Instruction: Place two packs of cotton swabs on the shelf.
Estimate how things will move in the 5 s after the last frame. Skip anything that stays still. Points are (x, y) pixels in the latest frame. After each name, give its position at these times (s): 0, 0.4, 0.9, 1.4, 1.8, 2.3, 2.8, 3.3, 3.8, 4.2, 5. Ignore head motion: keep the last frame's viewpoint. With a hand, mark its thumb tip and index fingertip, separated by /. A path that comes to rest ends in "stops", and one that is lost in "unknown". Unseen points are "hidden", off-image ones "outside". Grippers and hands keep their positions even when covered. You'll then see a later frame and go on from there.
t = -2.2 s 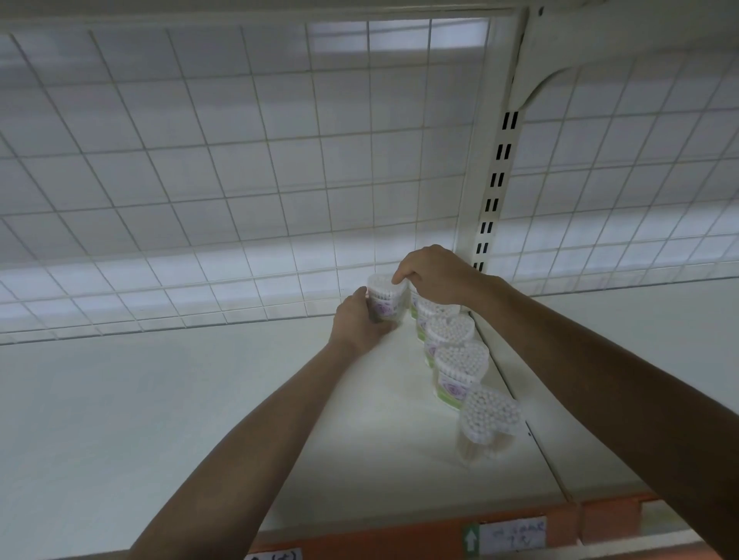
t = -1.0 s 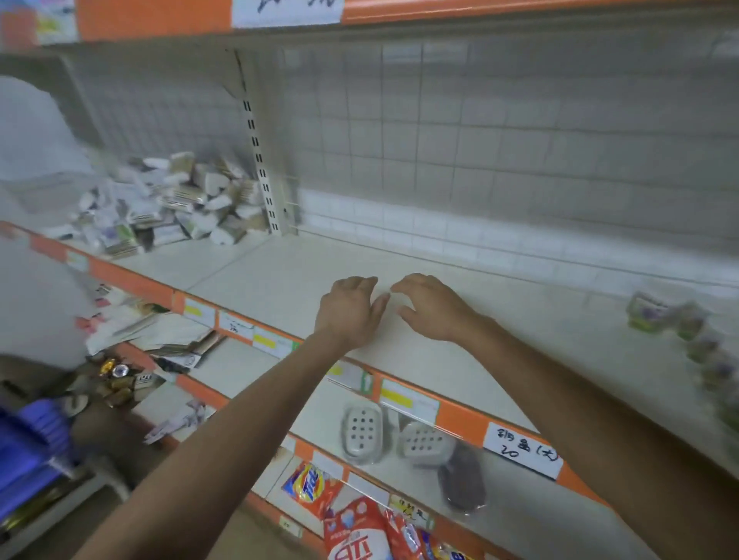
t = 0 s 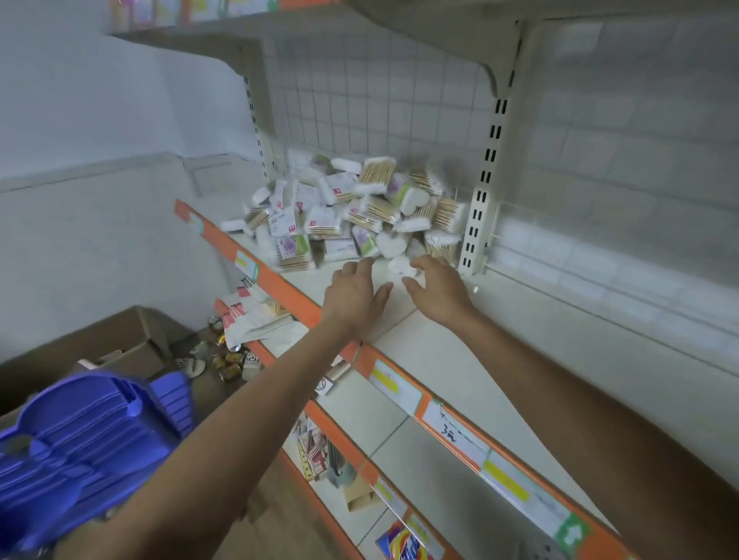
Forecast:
clear bag of cotton swabs: (375, 174) (375, 174) (375, 174) (382, 173) (397, 184) (490, 241) (672, 327) (715, 369) (700, 349) (703, 350) outside
heart-shaped cotton swab tub: (406, 194) (406, 194) (406, 194) (415, 196) (450, 206) (545, 267) (725, 365) outside outside outside outside
left hand: (388, 281)/(367, 257) (370, 225)/(356, 206) (365, 174)/(353, 172) (381, 182)/(363, 156) (397, 191)/(385, 182) (484, 244)/(477, 237) (665, 336)/(652, 320) (701, 374)/(696, 367) (681, 350)/(669, 348) (682, 347)/(678, 343) (725, 366)/(711, 351)
right hand: (404, 279)/(412, 265) (396, 226)/(401, 215) (393, 193)/(409, 173) (403, 201)/(420, 181) (436, 213)/(453, 203) (532, 276)/(553, 263) (687, 363)/outside outside outside outside outside

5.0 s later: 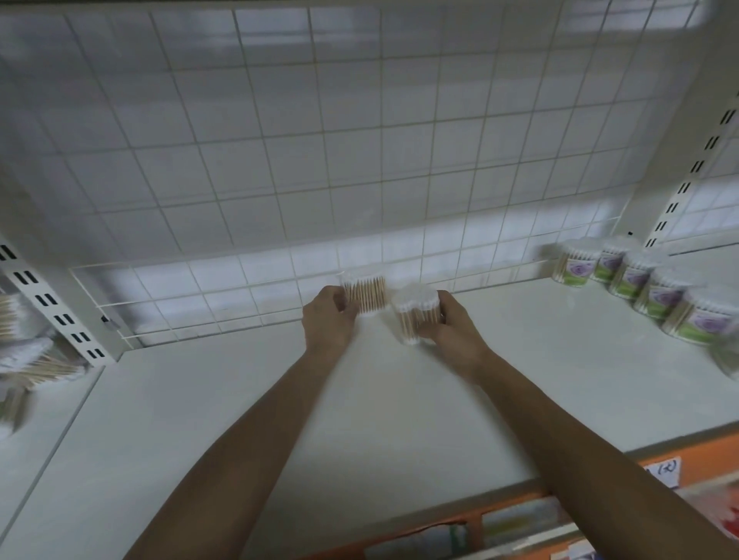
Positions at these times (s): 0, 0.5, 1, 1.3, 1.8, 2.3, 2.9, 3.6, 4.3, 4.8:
heart-shaped cotton swab tub: (417, 313) (456, 299) (550, 292) (562, 297) (562, 291) (577, 282) (586, 274) (587, 273) (598, 276) (598, 276)
left hand: (352, 301)/(342, 294) (454, 314)/(444, 283) (562, 308)/(552, 283) (589, 315)/(558, 284) (592, 311)/(558, 284) (600, 300)/(573, 280) (602, 294)/(580, 269) (595, 291)/(574, 268) (496, 312)/(483, 294) (314, 353)/(280, 342)
right hand: (414, 332)/(414, 301) (455, 318)/(445, 292) (564, 307)/(556, 277) (586, 302)/(574, 290) (575, 285)/(578, 263) (623, 283)/(611, 265) (625, 281)/(616, 267) (623, 285)/(617, 268) (521, 307)/(505, 284) (323, 372)/(312, 335)

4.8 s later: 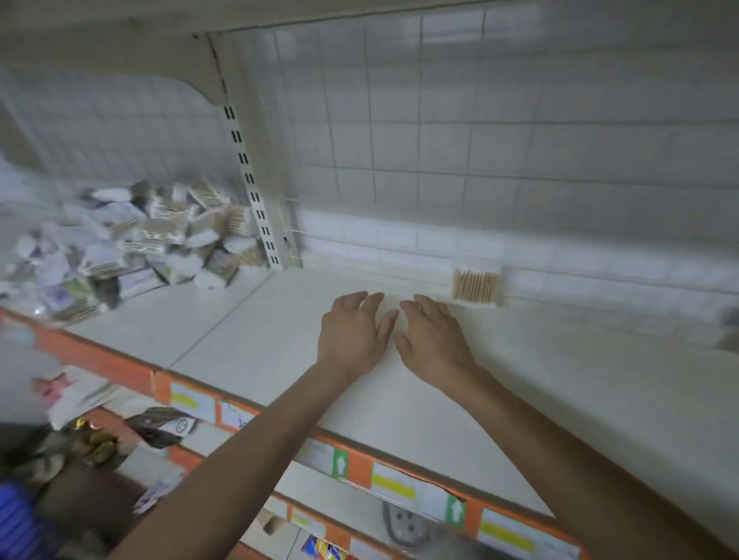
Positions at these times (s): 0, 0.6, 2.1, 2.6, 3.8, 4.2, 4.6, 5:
clear bag of cotton swabs: hidden (190, 258) (278, 250) (396, 280) (467, 295) hidden hidden hidden
clear zip bag of cotton swabs: hidden (237, 256) (340, 247) (449, 285) (471, 304) (466, 299) stops
left hand: (394, 308)/(377, 293) (199, 263)/(179, 252) (286, 258)/(266, 242) (393, 285)/(386, 269) (448, 296)/(447, 282) (454, 311)/(460, 286) (456, 311)/(456, 290) (453, 315)/(453, 289)
right hand: (397, 328)/(402, 297) (224, 272)/(234, 251) (332, 265)/(335, 242) (447, 291)/(454, 286) (485, 311)/(490, 304) (472, 310)/(484, 290) (470, 308)/(484, 289) (468, 312)/(491, 296)

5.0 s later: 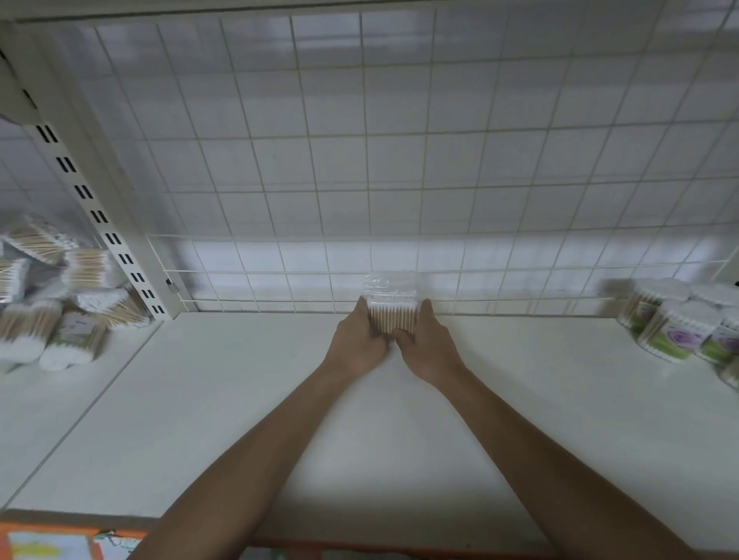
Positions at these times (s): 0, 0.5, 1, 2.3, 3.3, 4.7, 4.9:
heart-shaped cotton swab tub: (28, 330) (28, 330) (28, 330) (25, 318) (254, 313) (672, 360) (706, 357)
heart-shaped cotton swab tub: (73, 339) (73, 339) (73, 339) (84, 340) (305, 331) outside (735, 412)
left hand: (384, 336)/(380, 309) (339, 336)/(334, 293) (205, 349)/(188, 322) (9, 340)/outside (265, 323)/(274, 313) (670, 397)/(644, 376) (684, 390)/(651, 377)
right hand: (399, 331)/(417, 308) (363, 335)/(363, 311) (222, 359)/(226, 321) (81, 358)/(71, 317) (305, 315)/(304, 292) (735, 419)/outside (735, 421)/outside

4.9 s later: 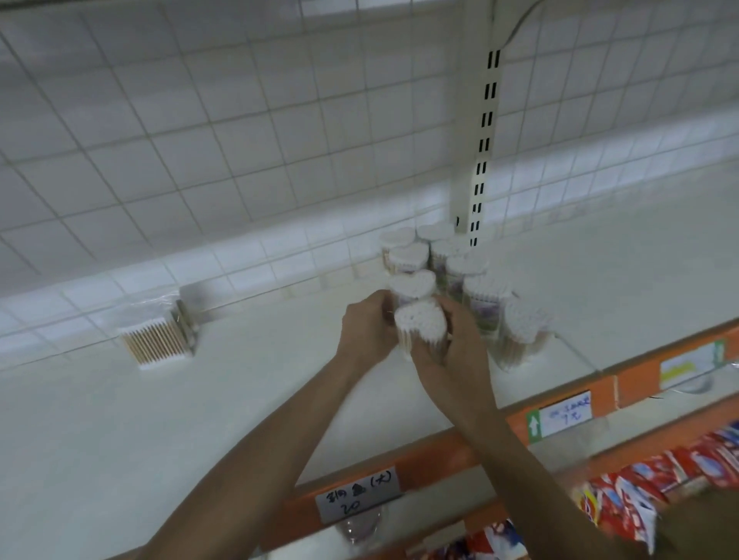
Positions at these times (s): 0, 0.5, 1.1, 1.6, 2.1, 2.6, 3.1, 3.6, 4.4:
heart-shaped cotton swab tub: (411, 289) (421, 280) stops
heart-shaped cotton swab tub: (420, 328) (429, 320) (430, 319) (431, 309) (423, 318) (408, 315) (406, 314) (438, 313) (437, 309)
left hand: (402, 321)/(391, 316) (408, 310)/(402, 300) (410, 306)/(403, 292) (426, 348)/(425, 301) (428, 355)/(407, 301) (417, 356)/(397, 290) (420, 339)/(395, 309) (437, 329)/(432, 327) (435, 321)/(425, 314)
right hand: (410, 336)/(428, 295) (419, 333)/(438, 291) (420, 332)/(439, 295) (400, 315)/(436, 287) (416, 306)/(438, 280) (449, 288)/(405, 294) (432, 315)/(416, 258) (450, 318)/(444, 280) (458, 308)/(442, 280)

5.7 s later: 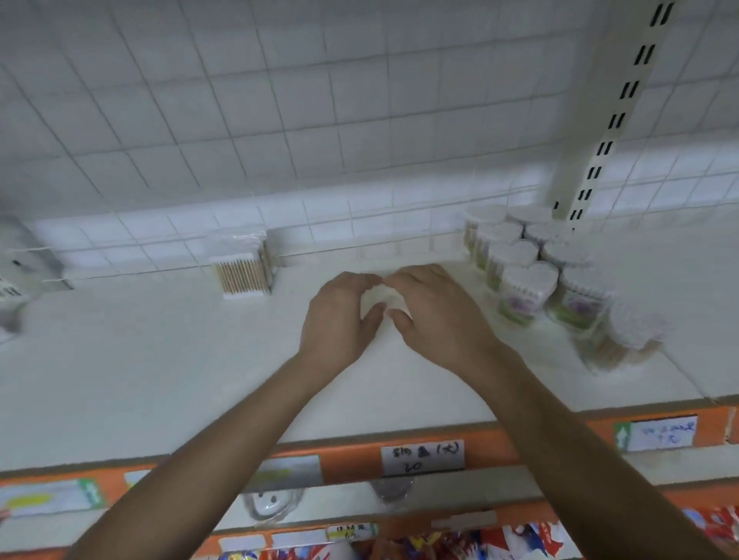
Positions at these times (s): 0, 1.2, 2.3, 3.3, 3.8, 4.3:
white swab pack with red logo: hidden outside (79, 318) (131, 316) stops
small patterned bag of cotton swabs: hidden outside (101, 303) (203, 299) (227, 287) (229, 283)
left hand: (378, 304)/(377, 277) outside (79, 340)/(71, 307) (204, 296)/(171, 312) (210, 287)/(207, 282) (210, 294)/(206, 277)
right hand: (389, 305)/(383, 274) outside (75, 306)/(101, 287) (192, 295)/(216, 269) (232, 287)/(248, 256) (242, 289)/(254, 255)

